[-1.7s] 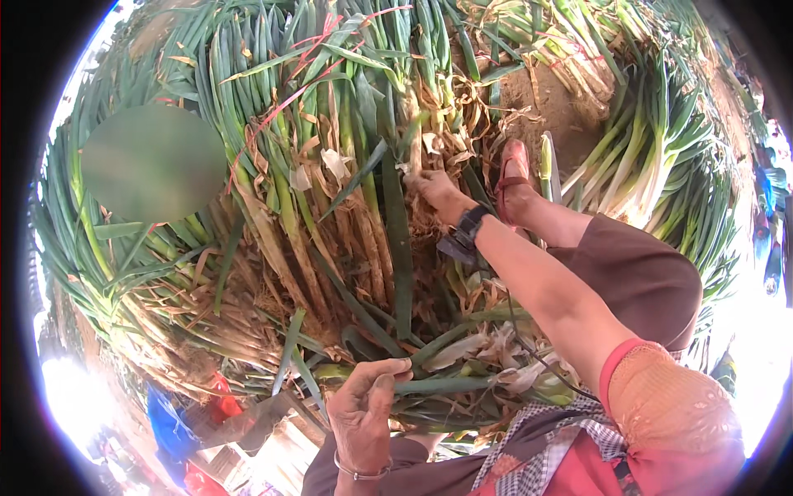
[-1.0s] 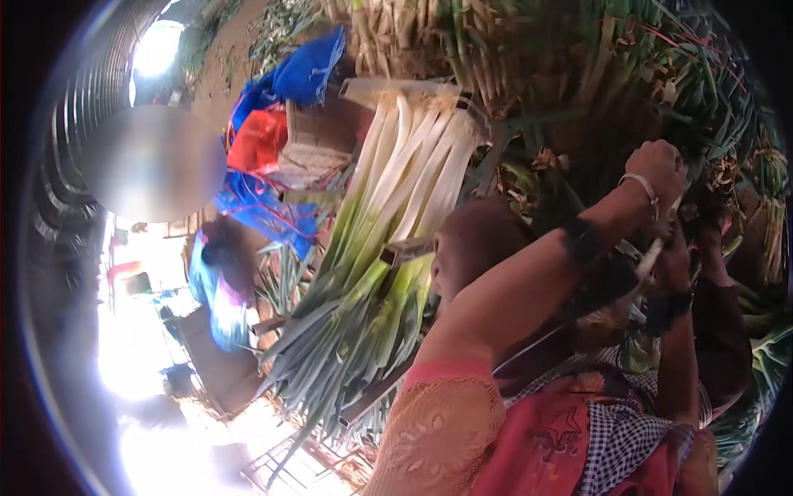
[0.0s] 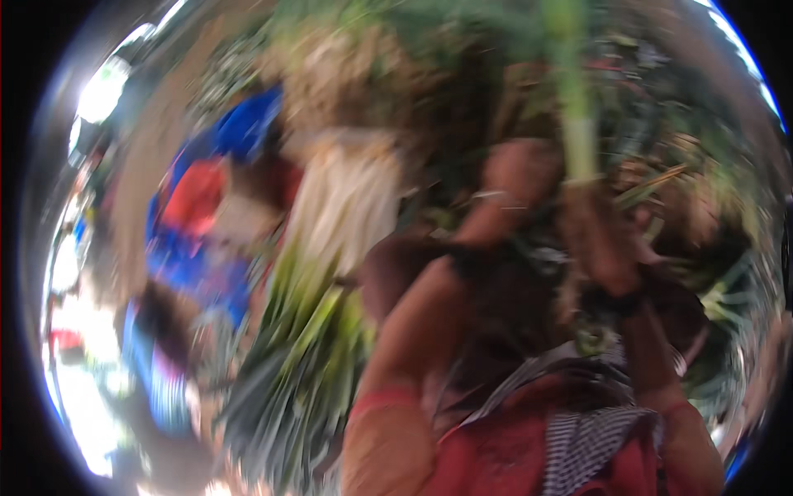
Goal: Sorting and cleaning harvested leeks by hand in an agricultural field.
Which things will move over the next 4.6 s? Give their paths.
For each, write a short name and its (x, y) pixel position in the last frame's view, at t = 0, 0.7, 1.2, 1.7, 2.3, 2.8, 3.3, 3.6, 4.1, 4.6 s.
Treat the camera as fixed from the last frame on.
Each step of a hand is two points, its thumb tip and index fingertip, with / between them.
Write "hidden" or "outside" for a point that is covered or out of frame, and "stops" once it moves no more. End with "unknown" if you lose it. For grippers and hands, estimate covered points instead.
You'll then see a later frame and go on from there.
slender leek with a pale bent leaf: (579, 155) (563, 145) (566, 141) (566, 153) (548, 143) (546, 154) (565, 140) (545, 130) (452, 108) (385, 71)
left hand: (551, 156)/(541, 164) (561, 133)/(555, 112) (561, 139)/(550, 130) (580, 199)/(581, 172) (503, 173)/(503, 158) (556, 148)/(549, 141) (542, 110)/(550, 117) (531, 95)/(550, 105) (457, 42)/(472, 57) (306, 7)/(354, 9)
right hand: (571, 207)/(563, 201) (560, 214)/(564, 215) (567, 213)/(578, 198) (572, 218)/(581, 207) (557, 219)/(555, 190) (561, 221)/(559, 202) (566, 210)/(566, 189) (568, 195)/(583, 157) (529, 293)/(525, 287) (539, 328)/(537, 322)

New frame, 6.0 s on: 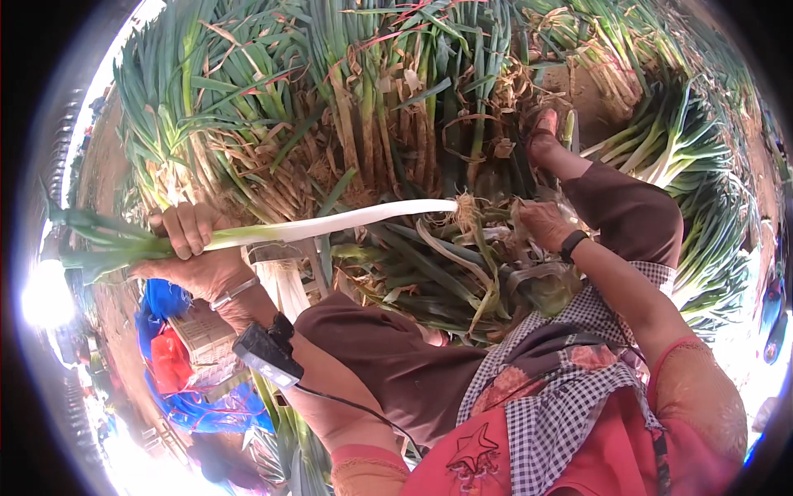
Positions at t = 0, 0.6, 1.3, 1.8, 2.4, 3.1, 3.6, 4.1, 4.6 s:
slender leek with a pale bent leaf: (242, 236) (265, 199) (456, 130) (726, 275) hidden hidden hidden hidden hidden
thick leek with a long curved white stalk: hidden hidden hidden hidden (487, 120) (472, 117) (362, 148) (377, 163) (363, 173)
left hand: (130, 283)/(157, 210) (183, 191)/(203, 169) (443, 78)/(440, 71) (496, 149)/(492, 156) (419, 138)/(424, 147) (392, 142)/(403, 150) (335, 112)/(340, 95) (352, 144)/(352, 133) (335, 162)/(338, 145)
right hand: (532, 222)/(522, 214) (372, 229)/(387, 223) (508, 213)/(479, 197) (722, 265)/(722, 263) (493, 125)/(493, 135) (465, 127)/(461, 133) (424, 260)/(413, 254) (401, 186)/(383, 169) (444, 242)/(432, 227)

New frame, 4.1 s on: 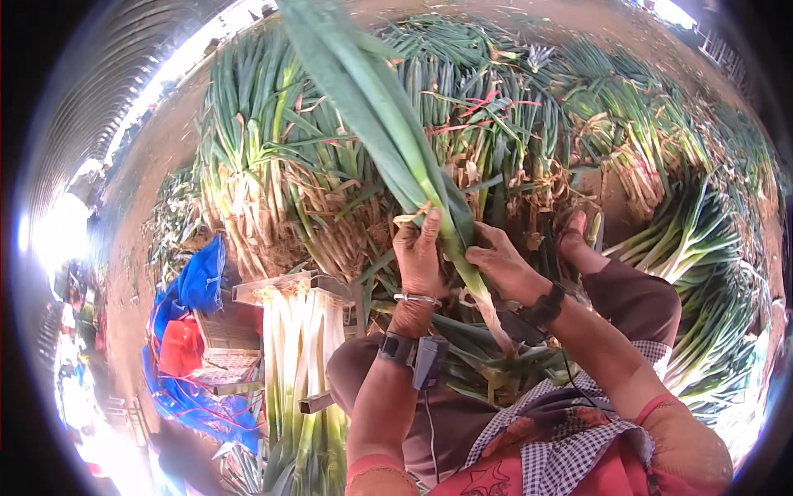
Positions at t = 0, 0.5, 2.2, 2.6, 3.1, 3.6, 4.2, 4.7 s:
thick leek with a long curved white stalk: (446, 229) (432, 236) (398, 189) (368, 199) (339, 241) (300, 234) (342, 235) (359, 223)
left hand: (433, 211)/(432, 203) (420, 220)/(420, 209) (433, 194)/(433, 201) (368, 168)/(378, 169) (307, 194)/(321, 196) (295, 212)/(299, 207) (308, 207)/(344, 201) (326, 199)/(355, 196)
right hand: (461, 250)/(449, 236) (481, 305)/(474, 291) (457, 302)/(467, 290) (456, 325)/(465, 306) (498, 367)/(499, 361) (472, 285)/(468, 269) (434, 271)/(433, 286) (483, 297)/(482, 282)

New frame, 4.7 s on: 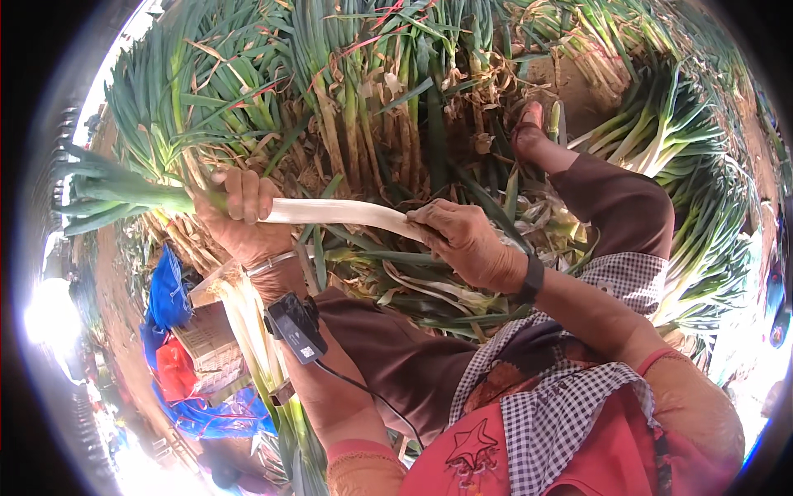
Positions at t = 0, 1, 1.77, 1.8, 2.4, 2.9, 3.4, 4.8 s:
thick leek with a long curved white stalk: (235, 206) (232, 213) (251, 236) (249, 238) (257, 214) (223, 235) (196, 331) (305, 386)
left hand: (191, 197)/(219, 178) (194, 203)/(224, 190) (181, 230)/(203, 213) (179, 232)/(201, 215) (212, 206)/(213, 203) (193, 230)/(184, 232) (148, 379)/(145, 364) (341, 446)/(300, 421)
right hand: (418, 237)/(412, 220) (402, 235)/(403, 233) (453, 190)/(450, 192) (457, 197)/(456, 193) (406, 239)/(399, 221) (388, 223)/(386, 203) (338, 260)/(317, 236) (277, 288)/(273, 290)

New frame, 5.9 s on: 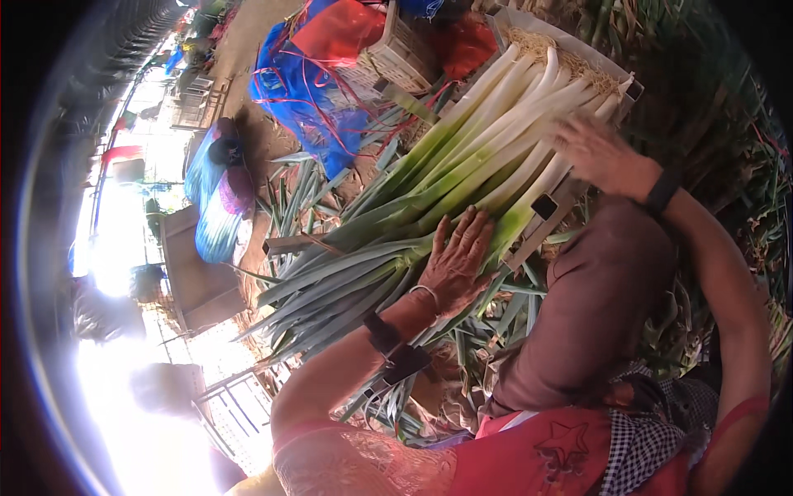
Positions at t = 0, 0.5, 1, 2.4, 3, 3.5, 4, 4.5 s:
thick leek with a long curved white stalk: (489, 208) (474, 215) (474, 215) hidden hidden hidden hidden hidden
leek with broad leaves and a withered brown stub: hidden hidden hidden hidden hidden hidden (728, 255) (774, 234)
left hand: (489, 273)/(491, 222) (346, 287)/(345, 291) (315, 244)/(318, 245) (754, 245)/(761, 242) (755, 272)/(751, 267) (747, 272)/(742, 266) (753, 287)/(749, 281) (760, 247)/(756, 247)
right hand: (574, 165)/(553, 136) (571, 174)/(547, 136) (569, 176)/(546, 136) (679, 258)/(678, 254) (726, 250)/(720, 252) (715, 241)/(710, 251) (707, 254)/(713, 260) (734, 238)/(732, 228)

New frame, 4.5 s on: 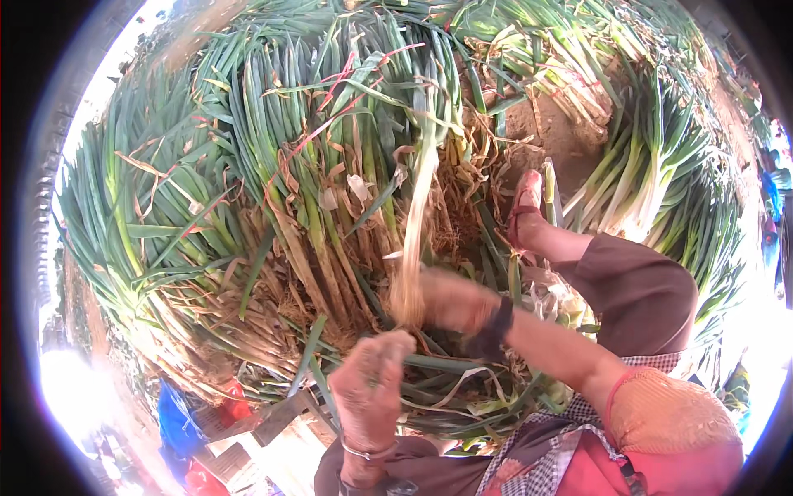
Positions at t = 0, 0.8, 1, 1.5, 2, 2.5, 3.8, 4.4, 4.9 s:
leek with broad leaves and a withered brown stub: (428, 161) (324, 384) (320, 431) (324, 436) (303, 464) (320, 433) (252, 439) (298, 409) (343, 420)
left hand: (395, 346)/(400, 337) (278, 402)/(283, 337) (264, 430)/(263, 365) (265, 463)/(297, 406) (232, 470)/(277, 429) (252, 454)/(287, 413) (197, 468)/(198, 404) (233, 418)/(257, 383) (351, 393)/(347, 359)
right hand: (413, 285)/(402, 284) (409, 424)/(408, 407) (384, 421)/(363, 389) (367, 432)/(348, 423) (408, 426)/(397, 405) (407, 439)/(403, 420) (433, 420)/(417, 402) (306, 451)/(312, 436) (209, 372)/(219, 364)

